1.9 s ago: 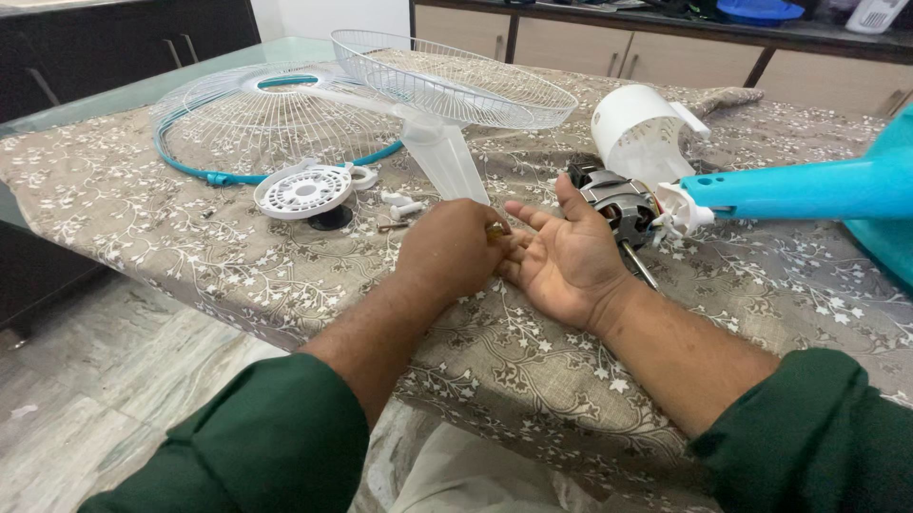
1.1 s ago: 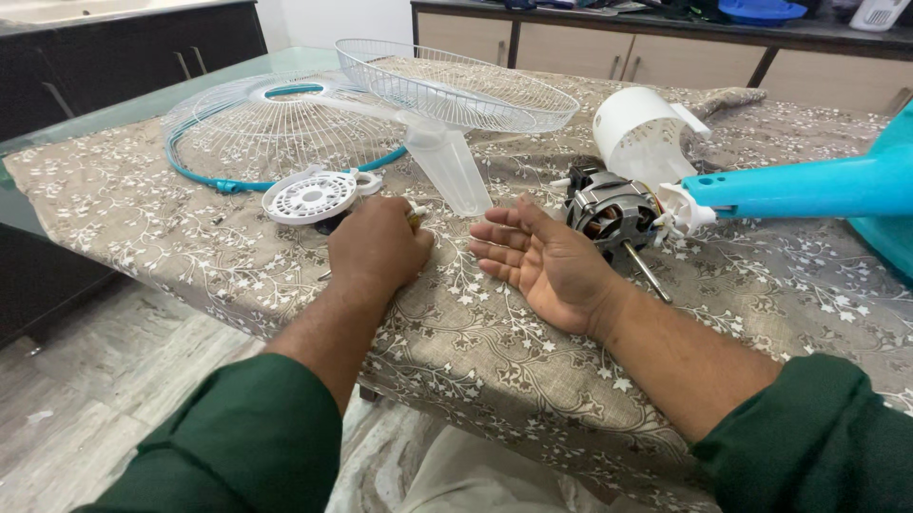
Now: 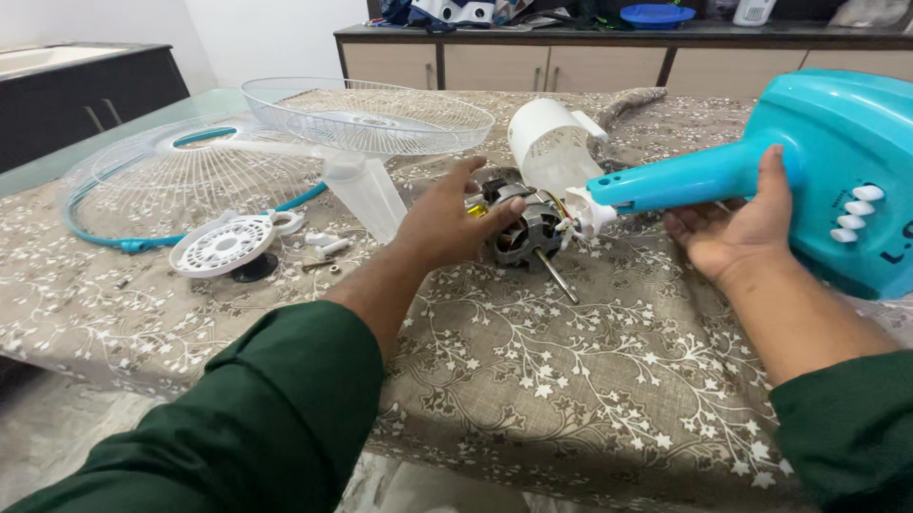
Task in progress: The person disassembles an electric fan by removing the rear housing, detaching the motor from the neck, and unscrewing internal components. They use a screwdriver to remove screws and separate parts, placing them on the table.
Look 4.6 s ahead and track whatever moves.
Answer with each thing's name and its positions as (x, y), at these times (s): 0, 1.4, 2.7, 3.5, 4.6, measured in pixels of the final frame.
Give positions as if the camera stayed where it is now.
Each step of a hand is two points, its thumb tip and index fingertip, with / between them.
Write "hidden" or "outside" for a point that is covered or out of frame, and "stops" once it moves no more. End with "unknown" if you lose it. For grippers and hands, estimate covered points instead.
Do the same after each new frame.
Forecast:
yellow-handled screwdriver: (476, 209) (459, 188) (465, 189) (449, 189) (446, 189)
metal fan motor: (522, 224) (495, 201) (497, 192) (487, 185) (488, 188)
turquoise fan base and neck: (799, 168) (834, 169) (837, 183) stops
white motor cable: hidden (617, 209) (605, 216) (594, 220) (586, 245)
left hand: (524, 206)/(478, 157) (504, 223)/(465, 164) (518, 233)/(472, 172) (501, 203)/(446, 167) (497, 195)/(446, 167)
right hand: (783, 149)/(708, 170) (726, 173)/(702, 181) (625, 224)/(621, 210) (629, 235)/(625, 221) (609, 244)/(633, 243)

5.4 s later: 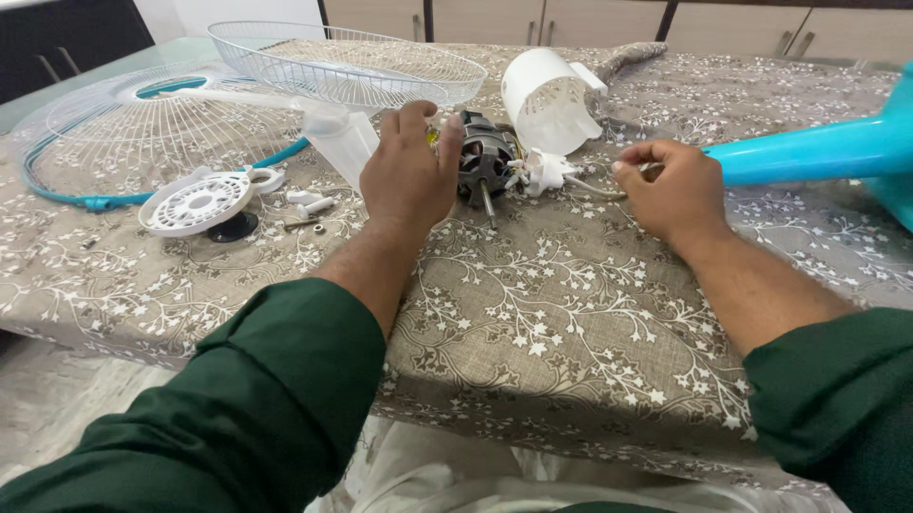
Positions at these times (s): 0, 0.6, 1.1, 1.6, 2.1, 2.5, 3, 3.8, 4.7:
yellow-handled screwdriver: (432, 137) (556, 153) (587, 176) (612, 144) (597, 153) (598, 155) (637, 142) (617, 148) (602, 154)
metal fan motor: (482, 160) (467, 153) (467, 153) (491, 161) (485, 159) (491, 155) (565, 103) (524, 180) (518, 167)
white motor cable: (599, 191) (659, 148) stops
left hand: (453, 120)/(427, 114) (537, 132)/(515, 128) (594, 231)/(592, 170) (497, 121)/(450, 170) (506, 149)/(476, 167) (520, 161)/(479, 176) (535, 161)/(539, 76) (480, 186)/(520, 145) (553, 209)/(486, 122)
right hand: (616, 172)/(626, 160) (592, 181)/(556, 202) (601, 160)/(574, 181) (621, 160)/(616, 175) (593, 170)/(577, 176) (595, 170)/(579, 180) (629, 151)/(610, 164) (612, 160)/(599, 176) (614, 160)/(601, 175)

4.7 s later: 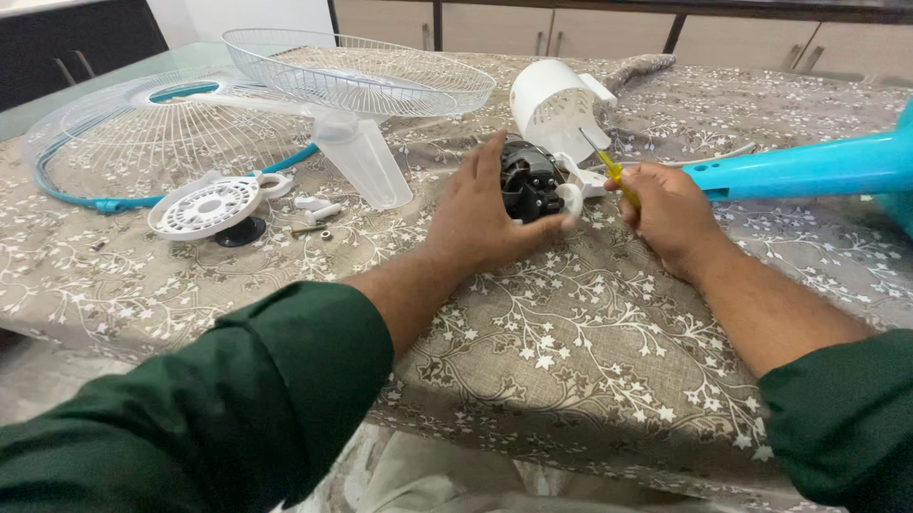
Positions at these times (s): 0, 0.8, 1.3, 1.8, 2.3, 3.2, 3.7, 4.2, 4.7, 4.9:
yellow-handled screwdriver: (612, 168) (606, 200) (589, 200) (585, 191) (583, 187) (591, 189) (588, 180) (593, 188) (595, 178) (587, 176)
left hand: (563, 222)/(497, 135) (554, 227)/(474, 129) (559, 228)/(485, 135) (559, 228)/(485, 132) (558, 229)/(486, 136) (561, 227)/(490, 138) (559, 229)/(494, 138) (562, 243)/(489, 138) (554, 239)/(494, 141) (555, 240)/(495, 141)
right hand: (624, 174)/(611, 189) (611, 184)/(593, 201) (590, 200)/(596, 204) (596, 203)/(597, 201) (594, 200)/(600, 200) (606, 190)/(592, 199) (601, 188)/(589, 197) (599, 178)/(589, 189) (598, 167)/(599, 176) (591, 169)/(595, 176)

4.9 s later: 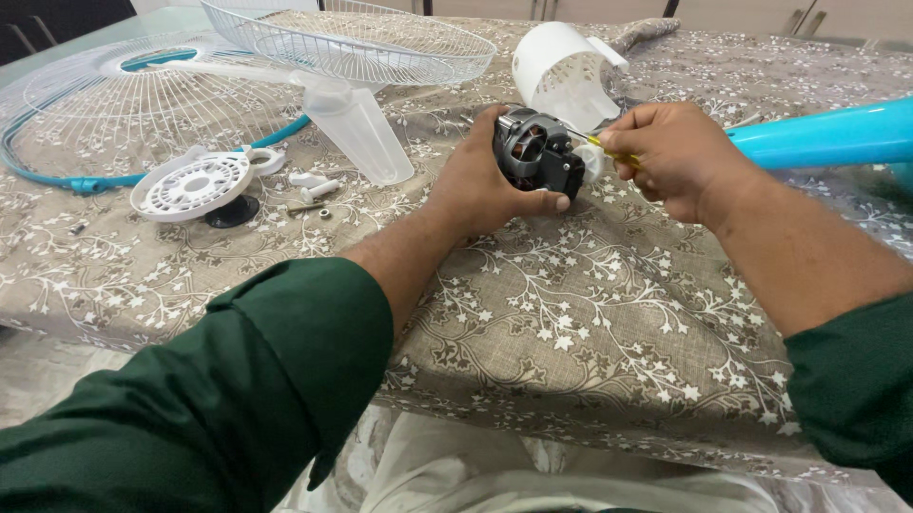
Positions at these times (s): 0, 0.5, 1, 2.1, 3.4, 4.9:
yellow-handled screwdriver: (599, 144) (593, 136) (614, 138) (594, 138) (639, 150) (642, 142)
metal fan motor: (536, 152) (538, 152) (538, 154) (536, 153) (544, 152) (506, 132)
left hand: (567, 211)/(502, 106) (565, 212)/(500, 106) (561, 212)/(501, 107) (559, 213)/(503, 104) (580, 166)/(503, 108) (517, 164)/(466, 92)
right hand: (603, 137)/(608, 144) (606, 143)/(612, 145) (606, 149)/(605, 138) (599, 145)/(607, 147) (598, 183)/(625, 177) (613, 161)/(622, 174)

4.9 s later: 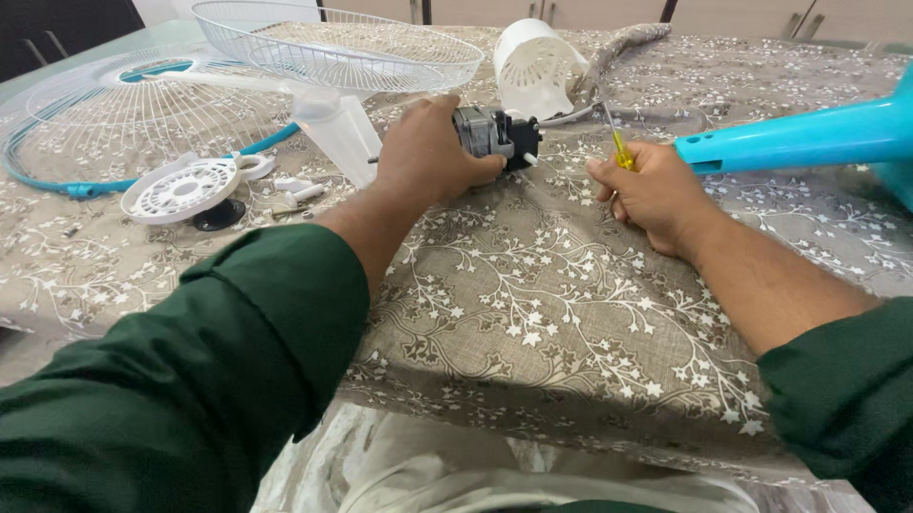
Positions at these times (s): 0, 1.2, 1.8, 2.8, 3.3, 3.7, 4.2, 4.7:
yellow-handled screwdriver: (621, 145) (570, 167) (578, 161) (564, 174) (580, 193) (565, 175) (584, 148) (568, 141)
metal fan motor: (488, 138) (493, 137) (493, 138) (490, 138) (463, 137) (453, 135) (487, 137) (487, 134)
left hand: (498, 168)/(449, 100) (513, 177)/(457, 97) (507, 178)/(461, 107) (503, 175)/(455, 91) (573, 209)/(569, 180) (570, 207)/(556, 165) (505, 171)/(449, 102) (506, 171)/(452, 102)
right hand: (593, 165)/(603, 177) (578, 154)/(549, 161) (575, 142)/(575, 156) (539, 162)/(553, 171) (548, 141)/(548, 165) (579, 151)/(554, 159) (581, 136)/(585, 145) (567, 153)/(576, 145)

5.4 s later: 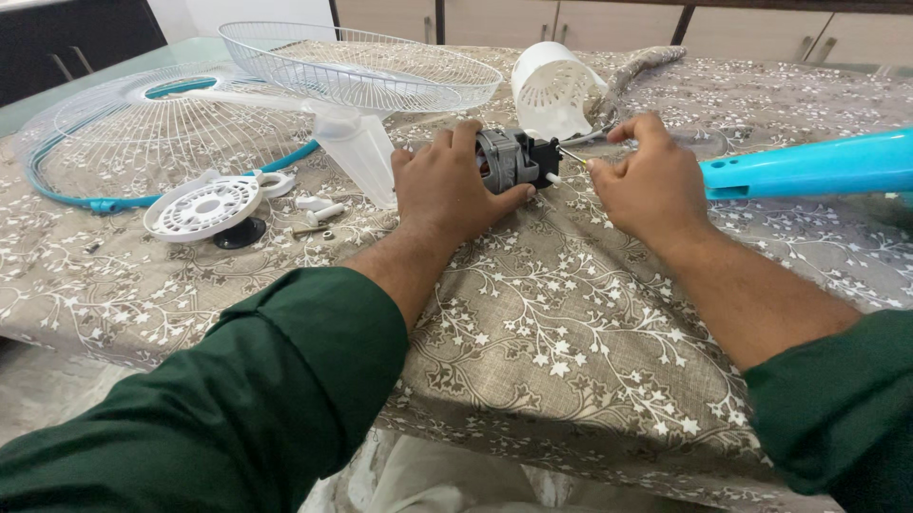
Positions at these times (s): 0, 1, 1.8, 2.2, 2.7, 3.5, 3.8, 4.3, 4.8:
yellow-handled screwdriver: (582, 162) (600, 138) (611, 145) (626, 149) (592, 179) (552, 221) (558, 222) (597, 175) (595, 179)
metal fan motor: (509, 161) (493, 164) (499, 166) (510, 166) (492, 175) (492, 175) (492, 175) (492, 175) (524, 165)
left hand: (526, 197)/(473, 129) (526, 200)/(470, 132) (529, 202)/(475, 128) (539, 185)/(499, 119) (560, 205)/(551, 200) (339, 200)/(329, 199) (337, 222)/(324, 224) (393, 181)/(373, 156) (552, 205)/(537, 139)
right hand: (592, 167)/(615, 146) (554, 160)/(569, 154) (588, 141)/(587, 158) (596, 155)/(597, 162) (570, 193)/(564, 205) (528, 250)/(539, 241) (531, 249)/(544, 242) (568, 195)/(576, 174) (566, 204)/(552, 166)

